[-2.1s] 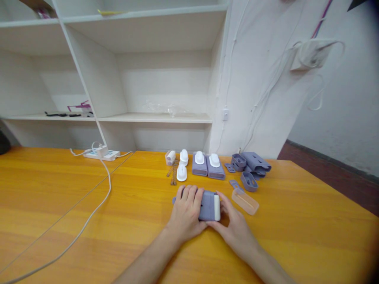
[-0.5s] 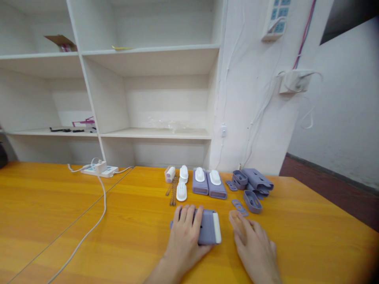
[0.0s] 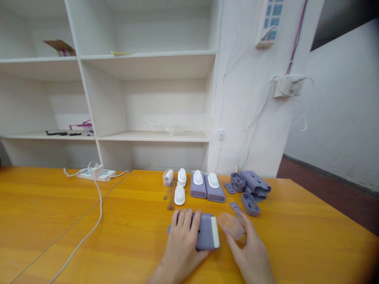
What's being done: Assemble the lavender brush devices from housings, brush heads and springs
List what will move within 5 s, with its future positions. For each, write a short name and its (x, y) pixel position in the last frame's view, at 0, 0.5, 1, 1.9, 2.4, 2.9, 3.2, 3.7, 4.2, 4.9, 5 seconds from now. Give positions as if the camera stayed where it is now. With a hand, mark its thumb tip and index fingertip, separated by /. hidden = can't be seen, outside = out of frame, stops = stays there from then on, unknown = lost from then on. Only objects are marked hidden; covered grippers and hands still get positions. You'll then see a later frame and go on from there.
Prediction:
lavender brush housing: (200, 232) (201, 232) (202, 236) (204, 242) (209, 236) (210, 233) (210, 235) (208, 232) (207, 230) (206, 235) (206, 235)
clear plastic cap: (231, 226) (230, 239) (222, 239) (221, 245) (225, 230) (228, 226) (228, 228) (229, 230) (225, 224) (211, 211) (211, 211)
left hand: (210, 246)/(202, 212) (211, 246)/(202, 212) (213, 254)/(205, 217) (217, 265)/(207, 220) (222, 262)/(212, 220) (213, 257)/(209, 224) (215, 259)/(210, 227) (211, 249)/(200, 215) (211, 248)/(202, 216) (186, 213)/(184, 200) (189, 216)/(186, 198)
right hand: (229, 229)/(237, 213) (231, 228)/(230, 214) (224, 234)/(220, 217) (217, 241)/(216, 218) (221, 236)/(225, 213) (224, 228)/(225, 221) (224, 230)/(225, 223) (225, 233)/(222, 219) (223, 235)/(225, 239) (226, 234)/(224, 225) (226, 234)/(224, 225)

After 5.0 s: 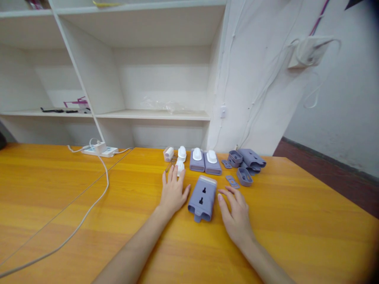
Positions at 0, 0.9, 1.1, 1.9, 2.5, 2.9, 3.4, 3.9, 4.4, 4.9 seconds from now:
lavender brush housing: (203, 199) (203, 199) (203, 199) (206, 202) (209, 203) (208, 204) stops
white brush head: (180, 167) (187, 179) (188, 177) (208, 201) (213, 204) (216, 201) (214, 199) (213, 198) (217, 193) (214, 196)
left hand: (188, 184)/(185, 170) (188, 182)/(185, 175) (189, 182)/(186, 174) (215, 212)/(213, 190) (211, 221)/(218, 196) (214, 216)/(216, 193) (219, 229)/(209, 181) (213, 226)/(210, 185) (210, 224)/(205, 183) (214, 220)/(202, 185)
right hand: (220, 197)/(219, 192) (220, 198)/(218, 192) (220, 198)/(218, 192) (217, 199)/(216, 191) (218, 203)/(215, 188) (213, 207)/(213, 188) (216, 203)/(212, 189) (217, 202)/(213, 189) (222, 196)/(220, 188) (214, 202)/(217, 187)

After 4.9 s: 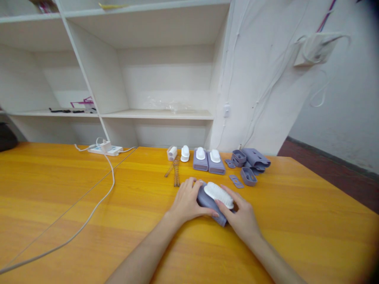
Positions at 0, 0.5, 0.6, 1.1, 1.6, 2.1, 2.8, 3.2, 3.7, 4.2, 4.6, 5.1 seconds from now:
lavender brush housing: (212, 205) (213, 204) (213, 204) (214, 201) (213, 201) (213, 198) (216, 198) (219, 199) (219, 199) (219, 199) (218, 197) (217, 211)
white brush head: (219, 195) (218, 196) (218, 195) (217, 193) (217, 194) (216, 189) (219, 189) (221, 189) (221, 190) (219, 190) (217, 187) (216, 197)
left hand: (219, 219)/(206, 184) (218, 214)/(204, 184) (218, 213)/(204, 183) (218, 211)/(204, 182) (217, 209)/(203, 182) (214, 207)/(200, 185) (211, 208)/(203, 177) (215, 209)/(205, 178) (216, 210)/(207, 179) (216, 211)/(208, 181) (222, 212)/(207, 178) (225, 244)/(217, 185)
right hand: (218, 201)/(221, 186) (220, 201)/(219, 187) (220, 200)/(219, 186) (218, 200)/(218, 185) (218, 200)/(216, 186) (222, 195)/(226, 189) (215, 198)/(228, 183) (218, 197)/(231, 184) (219, 197)/(229, 184) (219, 194)/(229, 185) (217, 195)/(228, 180) (222, 194)/(221, 180)

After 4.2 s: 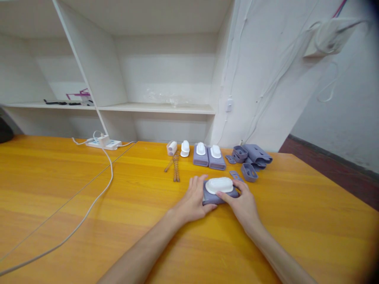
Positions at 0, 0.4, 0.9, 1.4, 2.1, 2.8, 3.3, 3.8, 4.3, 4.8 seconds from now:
lavender brush housing: (219, 195) (217, 193) (216, 209) (221, 211) (229, 211) (213, 193) (210, 190) (207, 179) stops
clear plastic cap: hidden hidden (216, 220) (219, 224) (214, 218) (200, 189) (192, 171) (202, 163) stops
white brush head: (220, 185) (217, 183) (217, 194) (219, 197) (232, 200) (211, 185) (210, 182) (206, 173) stops
small lavender slotted plate: (236, 176) (236, 176) (236, 176) (236, 176) (236, 176) (236, 176) (236, 176) (234, 186) (233, 182) (233, 182)
left hand: (216, 207)/(209, 177) (222, 209)/(208, 174) (225, 240)/(218, 180) (227, 239)/(223, 181) (221, 225)/(213, 178) (214, 202)/(207, 176) (210, 202)/(212, 176) (189, 180)/(192, 170) (177, 174)/(175, 174) (177, 171)/(175, 169)
right hand: (220, 190)/(230, 181) (217, 191)/(229, 176) (223, 191)/(222, 176) (226, 188)/(221, 176) (244, 183)/(240, 182) (232, 192)/(229, 182) (236, 184)/(233, 180) (234, 190)/(234, 183) (233, 192)/(232, 188) (233, 192)/(232, 188)

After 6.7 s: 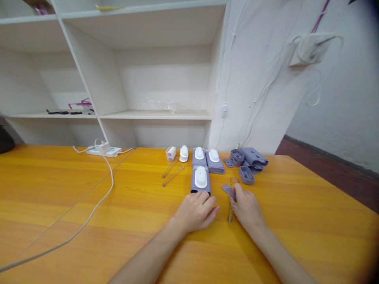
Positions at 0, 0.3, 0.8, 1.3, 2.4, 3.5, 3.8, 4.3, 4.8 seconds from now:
small lavender slotted plate: (228, 190) (229, 187) (218, 200) (210, 193) (210, 198) stops
long metal spring: (232, 200) (234, 204) (232, 230) (257, 208) (236, 195) (237, 202) stops
left hand: (216, 209)/(214, 203) (215, 208)/(214, 201) (217, 207)/(217, 191) (210, 197)/(212, 185) (211, 205)/(214, 193) (208, 204)/(214, 187) (212, 208)/(215, 187) (212, 208)/(214, 189) (214, 211)/(214, 191)
right hand: (233, 196)/(231, 194) (235, 195)/(232, 196) (221, 205)/(222, 210) (236, 189)/(237, 195) (222, 195)/(220, 190) (217, 200)/(217, 191) stops

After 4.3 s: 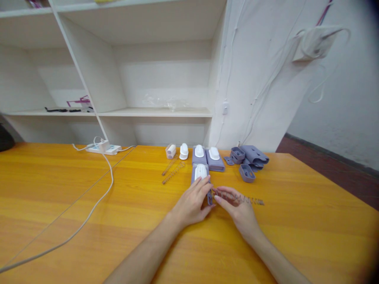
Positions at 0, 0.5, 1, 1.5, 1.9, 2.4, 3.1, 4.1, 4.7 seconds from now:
lavender brush housing: (201, 175) (201, 175) (201, 175) (201, 175) (201, 175) (201, 175) (197, 177) (214, 184) (218, 177)
white brush head: (201, 172) (201, 172) (201, 172) (201, 172) (201, 172) (201, 172) (197, 172) (216, 179) (219, 171)
small lavender slotted plate: (210, 197) (210, 199) (212, 199) (213, 199) (212, 190) (212, 191) (194, 184) (190, 182) (196, 182)
long metal spring: (238, 198) (237, 198) (239, 195) (240, 199) (242, 198) (242, 203) (239, 200) (261, 202) (243, 200)
left hand: (213, 206)/(215, 187) (214, 209)/(214, 189) (215, 208)/(215, 189) (214, 205)/(217, 183) (213, 197)/(212, 177) (213, 192)/(217, 189) (196, 183)/(197, 186) (190, 178)/(191, 183) (196, 178)/(198, 179)
right hand: (217, 197)/(218, 189) (218, 199)/(217, 189) (220, 197)/(221, 188) (219, 195)/(220, 188) (221, 194)/(222, 187) (218, 196)/(219, 189) (218, 196)/(218, 189) (236, 186)/(240, 182) (221, 194)/(223, 188)

